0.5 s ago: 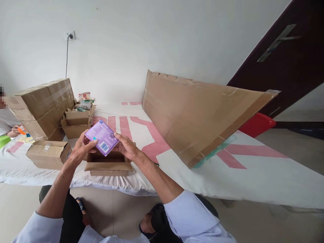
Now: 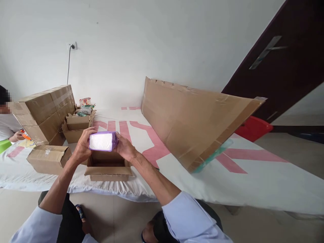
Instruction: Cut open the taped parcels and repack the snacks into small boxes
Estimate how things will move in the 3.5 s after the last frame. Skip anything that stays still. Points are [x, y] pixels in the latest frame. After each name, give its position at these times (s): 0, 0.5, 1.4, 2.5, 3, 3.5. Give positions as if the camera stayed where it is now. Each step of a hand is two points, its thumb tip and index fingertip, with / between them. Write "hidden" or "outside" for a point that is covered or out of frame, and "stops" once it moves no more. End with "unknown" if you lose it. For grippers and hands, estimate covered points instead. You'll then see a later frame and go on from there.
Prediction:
purple snack packet: [103, 141] [101, 142] [103, 133] stops
left hand: [97, 146]/[96, 132] [97, 150]/[96, 135] [98, 139]/[98, 131] [99, 137]/[96, 138] stops
right hand: [116, 131]/[110, 135] [108, 147]/[109, 132] [107, 137]/[104, 129] [106, 136]/[107, 131] [107, 134]/[108, 131] unknown

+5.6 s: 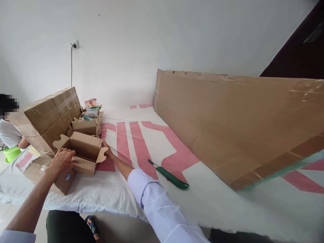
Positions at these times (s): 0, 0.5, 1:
left hand: [69, 160]/[73, 160] [86, 176]/[83, 172] [88, 172]/[83, 171]

